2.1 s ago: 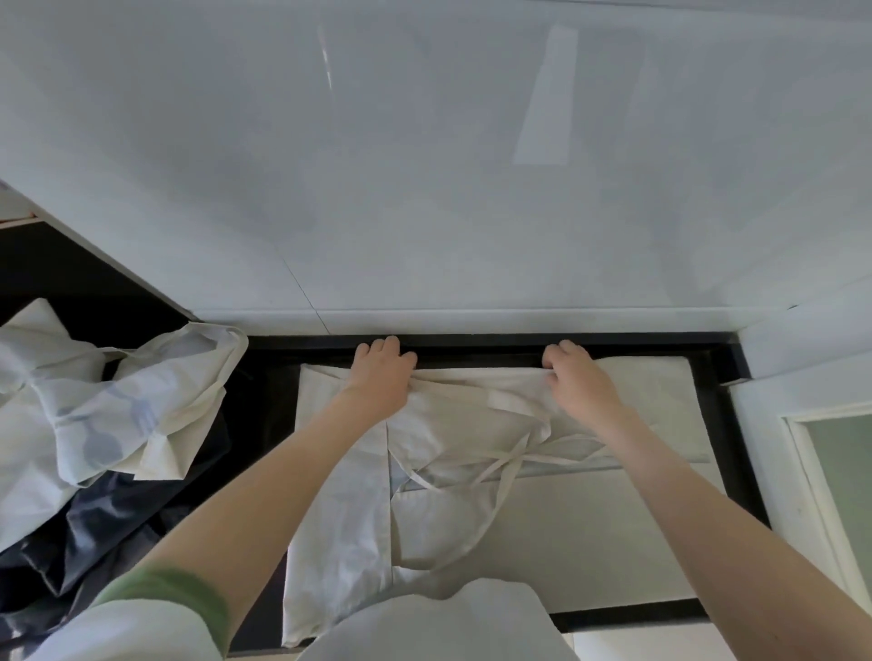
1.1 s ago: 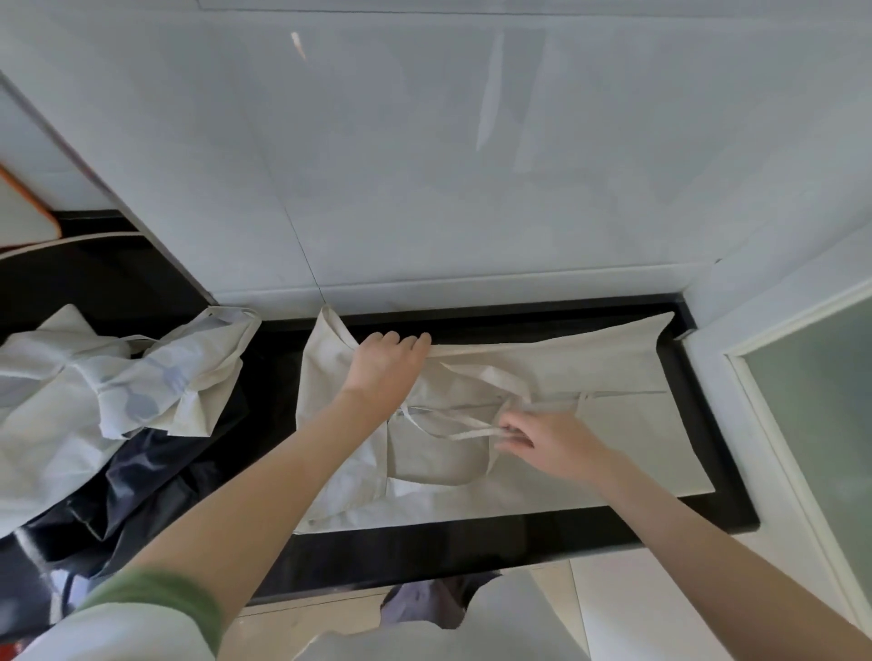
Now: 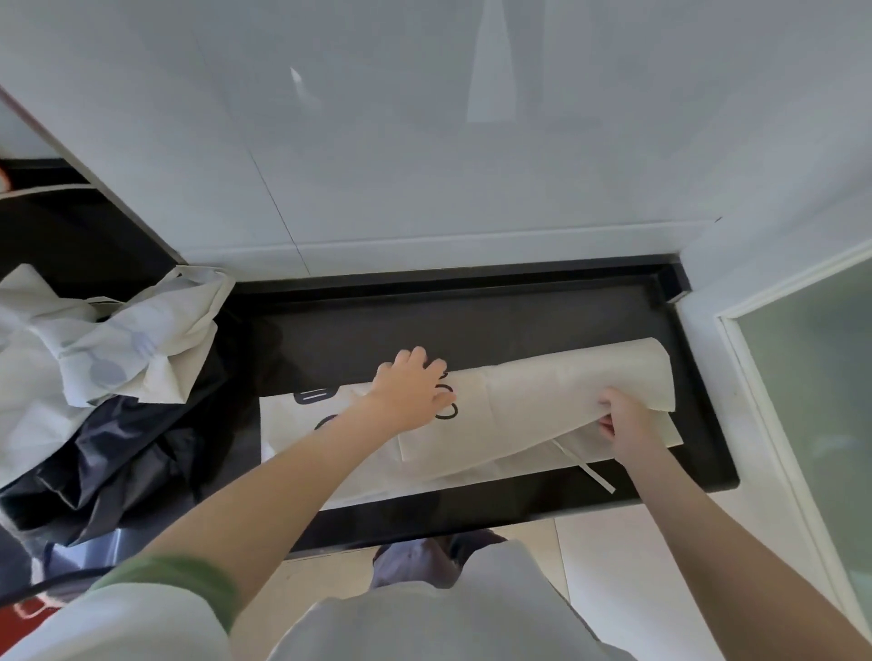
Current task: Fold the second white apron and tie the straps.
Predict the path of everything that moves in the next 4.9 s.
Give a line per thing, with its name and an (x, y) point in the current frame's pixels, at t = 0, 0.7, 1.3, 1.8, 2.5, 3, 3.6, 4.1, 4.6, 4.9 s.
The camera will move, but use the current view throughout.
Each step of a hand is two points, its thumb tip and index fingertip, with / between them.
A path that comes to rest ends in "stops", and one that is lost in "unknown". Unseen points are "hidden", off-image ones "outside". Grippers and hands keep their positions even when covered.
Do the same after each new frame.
white apron with frying pan print: (477, 423) (484, 408) (478, 410) (483, 420) (478, 412) (493, 374) (493, 372) (494, 373) stops
left hand: (453, 389)/(441, 362) (484, 404)/(492, 338) (464, 418)/(491, 406) (480, 425)/(459, 439) (474, 422)/(483, 384) (450, 378)/(447, 345) (307, 379)/(288, 354) (306, 395)/(288, 394) (377, 390)/(376, 349) (384, 384)/(374, 359)
right hand: (598, 396)/(600, 399) (538, 414)/(551, 362) (484, 476)/(473, 477) (623, 414)/(631, 406) (500, 398)/(503, 368) (491, 374)/(487, 338) (475, 377)/(474, 361) (376, 406)/(367, 375) (452, 373)/(449, 347) (550, 369)/(562, 345)

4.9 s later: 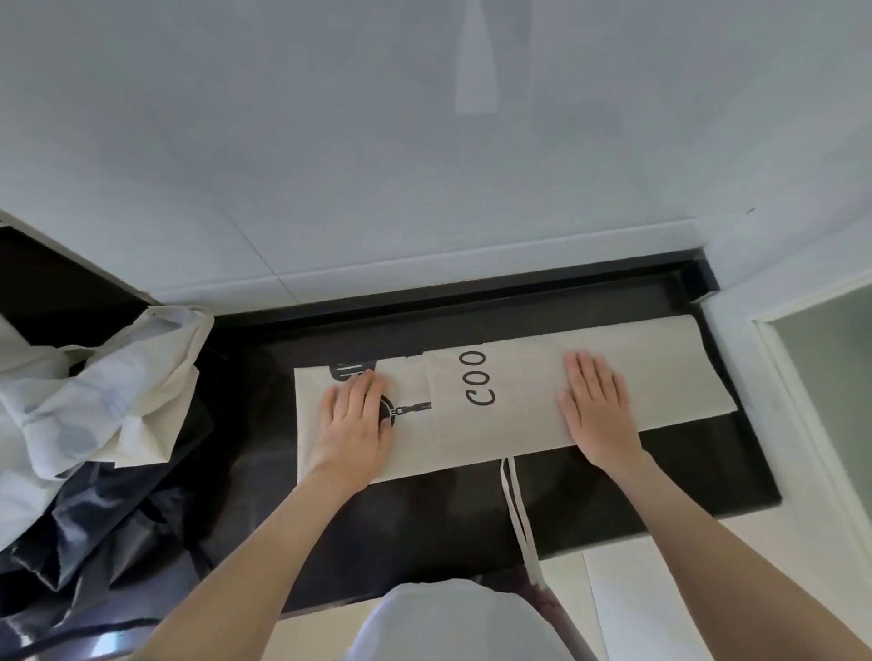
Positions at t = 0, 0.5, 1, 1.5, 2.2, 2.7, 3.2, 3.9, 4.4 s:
white apron with frying pan print: (507, 401) (491, 408) (478, 409) (482, 408) (451, 409) (457, 407) (451, 407) (447, 409) (437, 412)
left hand: (385, 415)/(373, 386) (530, 401)/(534, 368) (611, 421)/(608, 384) (614, 418)/(617, 381) (590, 338)/(580, 351) (614, 383)/(613, 340) (615, 404)/(592, 345) (598, 430)/(579, 375) (575, 357)/(567, 371)
right hand: (565, 387)/(577, 357) (596, 389)/(606, 361) (685, 404)/(704, 411) (663, 394)/(662, 390) (623, 443)/(629, 386) (628, 412)/(624, 381) (606, 377)/(609, 357) (618, 390)/(624, 393) (555, 419)/(564, 379)

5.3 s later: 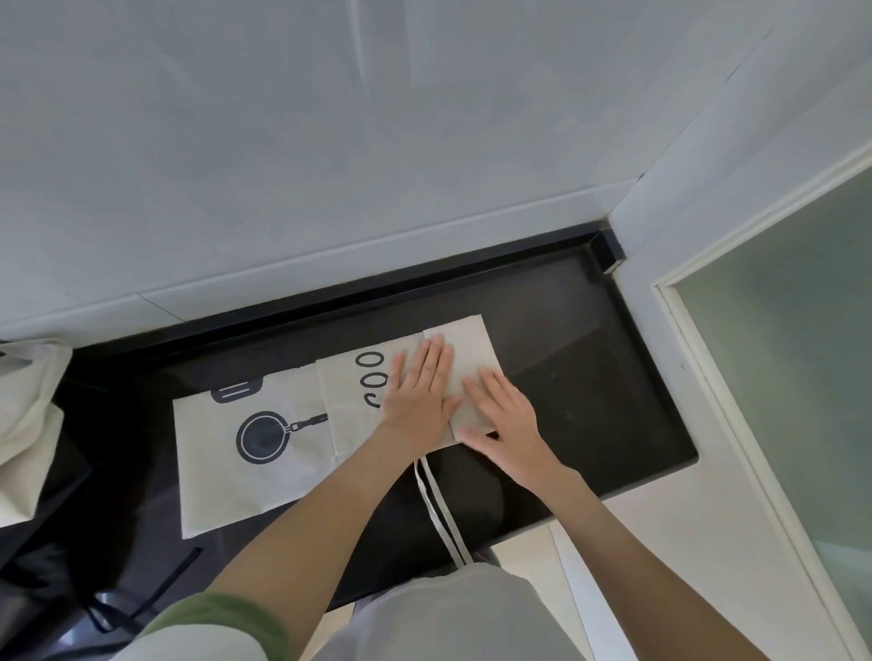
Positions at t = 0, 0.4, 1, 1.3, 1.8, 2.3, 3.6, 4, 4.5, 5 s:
white apron with frying pan print: (341, 420) (337, 420) (310, 427) (309, 430) (307, 432) (311, 434) (276, 468) (275, 478) (283, 466) (313, 437)
left hand: (457, 391)/(444, 344) (462, 387)/(447, 346) (401, 367)/(378, 357) (396, 391)/(383, 345) (390, 393)/(370, 351) (401, 405)/(378, 354) (299, 414)/(267, 377) (311, 430)/(285, 393) (316, 417)/(285, 378) (334, 366)/(332, 368)
right hand: (456, 425)/(473, 369) (475, 389)/(480, 384) (415, 412)/(415, 421) (426, 427)/(423, 408) (395, 461)/(431, 389) (424, 456)/(440, 425) (344, 438)/(335, 386) (329, 445)/(323, 398) (338, 419)/(349, 383) (349, 403)/(352, 403)

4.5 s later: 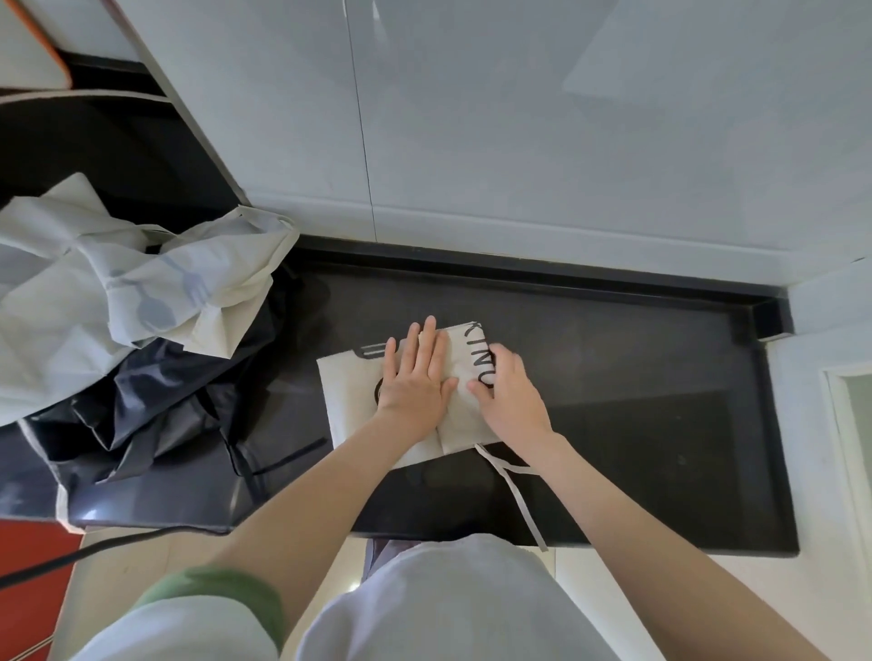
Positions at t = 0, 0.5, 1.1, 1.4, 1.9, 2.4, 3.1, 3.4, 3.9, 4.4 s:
white apron with frying pan print: (409, 399) (458, 385) (437, 393) (445, 390) (480, 390) (485, 387) (481, 390) (472, 395) (465, 392) (438, 398)
left hand: (454, 368)/(438, 323) (504, 329)/(484, 330) (427, 352)/(446, 370) (426, 341)/(464, 355) (415, 347)/(412, 348) (407, 357)/(402, 395) (401, 367)/(399, 325) (445, 411)/(444, 363) (486, 385)/(491, 385) (447, 367)/(418, 348)
right hand: (471, 378)/(487, 350) (504, 367)/(508, 368) (422, 381)/(458, 325) (474, 360)/(507, 311) (540, 372)/(563, 328) (445, 446)/(440, 433) (437, 458)/(450, 458) (527, 383)/(559, 358) (506, 375)/(517, 372) (455, 407)/(452, 362)

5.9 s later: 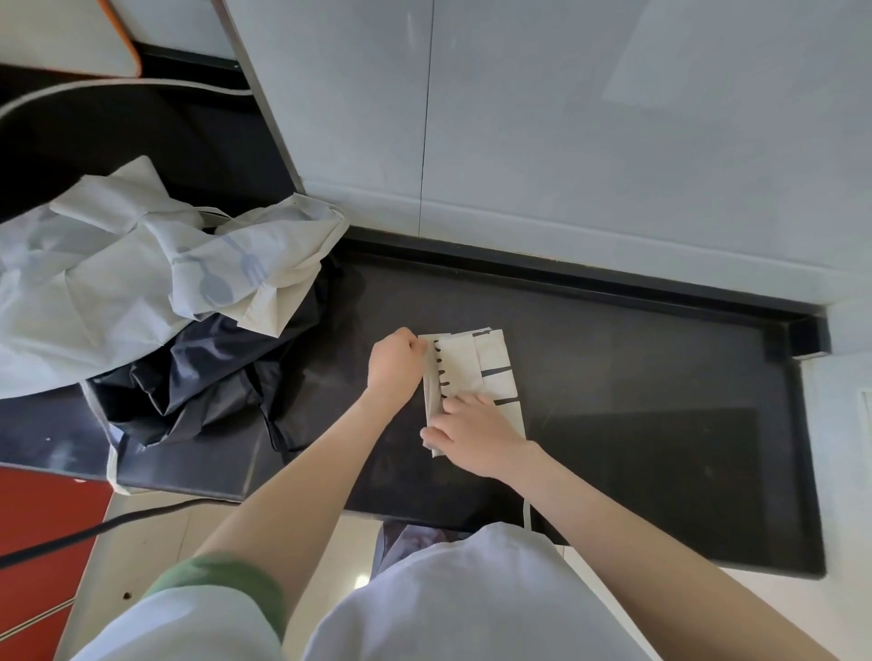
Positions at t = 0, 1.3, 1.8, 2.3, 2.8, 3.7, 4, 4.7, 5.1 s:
white apron with frying pan print: (471, 388) (507, 354) (508, 354) (510, 360) (510, 356) (509, 358) (511, 351) (508, 353) (513, 347)
left hand: (412, 340)/(415, 353) (469, 395)/(506, 379) (474, 407)/(512, 386) (521, 382)/(535, 334) (507, 355)/(520, 319) (501, 403)/(509, 347) (483, 384)/(479, 379) (474, 393)/(474, 357) (506, 378)/(492, 327)
right hand: (431, 425)/(438, 427) (524, 400)/(530, 416) (546, 393)/(541, 393) (556, 388)/(553, 396) (566, 381)/(561, 382) (539, 414)/(533, 398) (558, 385)/(542, 385) (555, 384)/(535, 380) (521, 416)/(522, 385)

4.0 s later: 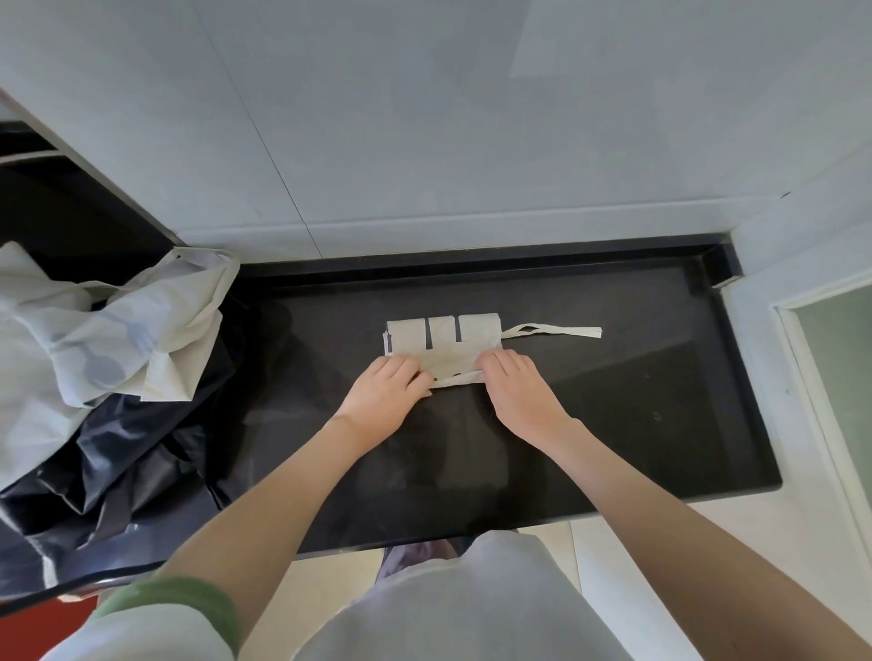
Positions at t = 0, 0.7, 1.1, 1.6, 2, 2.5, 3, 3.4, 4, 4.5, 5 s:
left hand: (424, 389)/(418, 385) (420, 399)/(411, 363) (442, 378)/(418, 331) (397, 409)/(427, 367) (425, 391)/(428, 370) (405, 343)/(400, 379) (423, 390)/(426, 371) (417, 361)/(426, 349) (406, 340)/(402, 328) (421, 332)/(396, 325) (423, 315)/(409, 314)
right hand: (493, 373)/(482, 375) (493, 372)/(474, 372) (472, 409)/(464, 379) (467, 420)/(462, 367) (472, 369)/(465, 362) (455, 336)/(451, 347) (464, 341)/(466, 343) (479, 344)/(462, 342) (456, 334)/(454, 341) (452, 328)/(468, 331) (455, 308)/(451, 305)

